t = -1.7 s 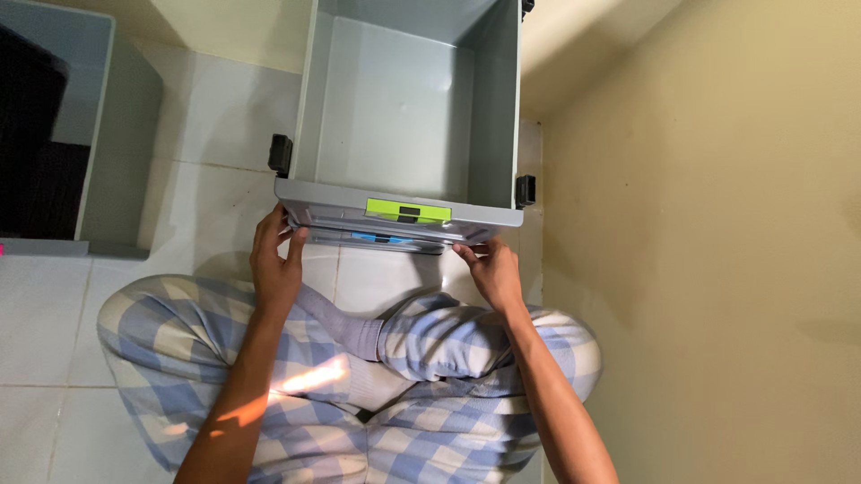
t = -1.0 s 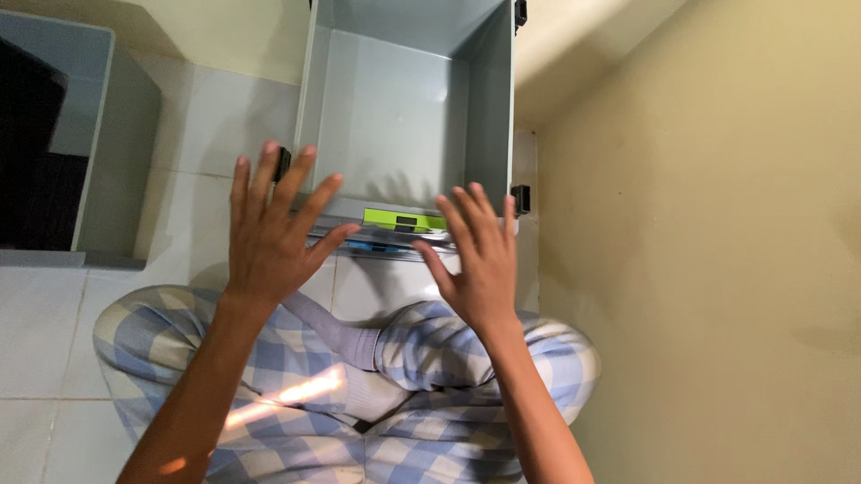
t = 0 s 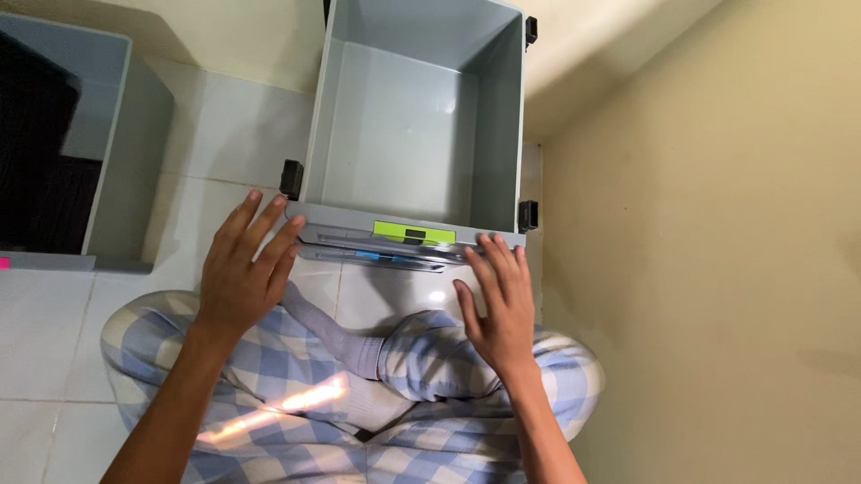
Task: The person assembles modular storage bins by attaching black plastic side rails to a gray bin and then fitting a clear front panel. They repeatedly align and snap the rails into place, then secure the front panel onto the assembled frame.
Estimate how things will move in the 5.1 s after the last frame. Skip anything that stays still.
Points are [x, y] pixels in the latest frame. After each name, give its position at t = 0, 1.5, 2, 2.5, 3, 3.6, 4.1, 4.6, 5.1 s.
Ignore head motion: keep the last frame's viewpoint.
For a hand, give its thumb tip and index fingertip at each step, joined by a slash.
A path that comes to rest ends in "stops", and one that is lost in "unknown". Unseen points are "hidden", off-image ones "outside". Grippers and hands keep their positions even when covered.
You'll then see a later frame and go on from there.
gray bin with pink latch: [70, 153] [70, 153] [70, 153] [70, 153] [75, 196] [149, 175] [186, 167] [202, 165] [183, 185]
left hand: [298, 248]/[299, 218] [271, 221]/[267, 184] [55, 267]/[33, 230] outside outside [77, 286]/[82, 262] [136, 282]/[141, 253] [147, 271]/[144, 245] outside
right hand: [460, 283]/[469, 250] [344, 268]/[343, 229] [181, 298]/[151, 263] [83, 278]/[37, 266] [107, 275]/[94, 260] [184, 259]/[173, 245] [208, 273]/[210, 250] [219, 263]/[223, 242] [135, 285]/[131, 249]

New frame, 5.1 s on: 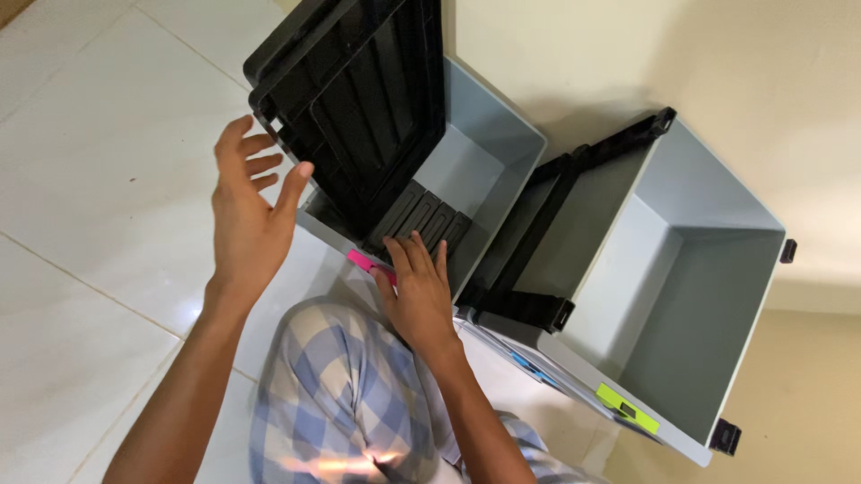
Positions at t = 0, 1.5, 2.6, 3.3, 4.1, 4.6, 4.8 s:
gray bin with pink latch: [424, 186] [477, 188] stops
black rectangular open frame panel: [357, 105] [483, 147] [683, 264] [792, 328] [796, 352] [817, 371] [829, 380]
left hand: [308, 166]/[251, 120] [451, 254]/[417, 204] [477, 264]/[470, 222] [583, 310]/[579, 266] [621, 315]/[624, 284] [644, 342]/[639, 299] [657, 381]/[649, 310]
right hand: [375, 273]/[389, 239] [464, 315]/[508, 268] [721, 431]/[686, 405] outside/[854, 475] [670, 475]/[749, 461] outside/[733, 461] outside/[749, 467]

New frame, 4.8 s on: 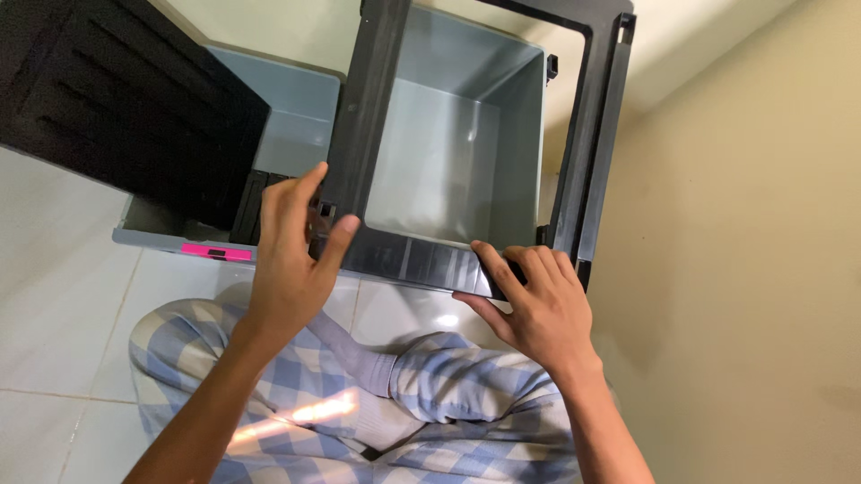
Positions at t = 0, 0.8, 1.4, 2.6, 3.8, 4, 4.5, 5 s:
black rectangular open frame panel: [471, 134] [479, 140] [451, 115] [444, 104] [444, 110] [444, 113] stops
left hand: [352, 220]/[324, 168] [395, 306]/[387, 225] [350, 234]/[300, 152] [340, 220]/[327, 176] [538, 271]/[532, 194] [531, 268]/[533, 201] [522, 268]/[536, 209] [520, 272]/[538, 206]
right hand: [461, 289]/[480, 241] [475, 296]/[496, 243] [447, 257]/[463, 208] [452, 261]/[466, 203] [553, 262]/[540, 241] [551, 262]/[533, 243] [543, 266]/[529, 250] [538, 266]/[531, 250]

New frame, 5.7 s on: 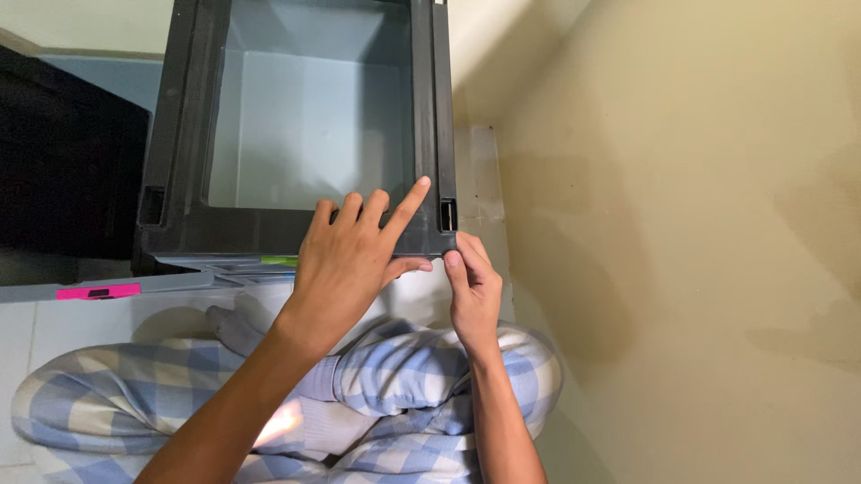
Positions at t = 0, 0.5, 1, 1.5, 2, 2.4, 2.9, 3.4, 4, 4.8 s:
black rectangular open frame panel: [309, 108] [310, 108] [308, 108] [308, 109] [308, 111] [314, 108] [317, 112] [314, 105] [313, 98] [332, 100]
left hand: [429, 269]/[423, 177] [436, 276]/[422, 179] [438, 267]/[420, 179] [436, 267]/[418, 182] [434, 272]/[415, 184] [341, 241]/[309, 199] [201, 223]/[169, 189] [221, 238]/[190, 197] [241, 256]/[213, 209] [230, 249]/[213, 201]
right hand: [450, 253]/[441, 235] [451, 254]/[444, 235] [447, 256]/[441, 235] [454, 248]/[445, 230] [452, 249]/[449, 226] [452, 253]/[451, 225] [361, 267]/[353, 241] [253, 258]/[249, 212] [249, 272]/[244, 209] [323, 268]/[349, 198]

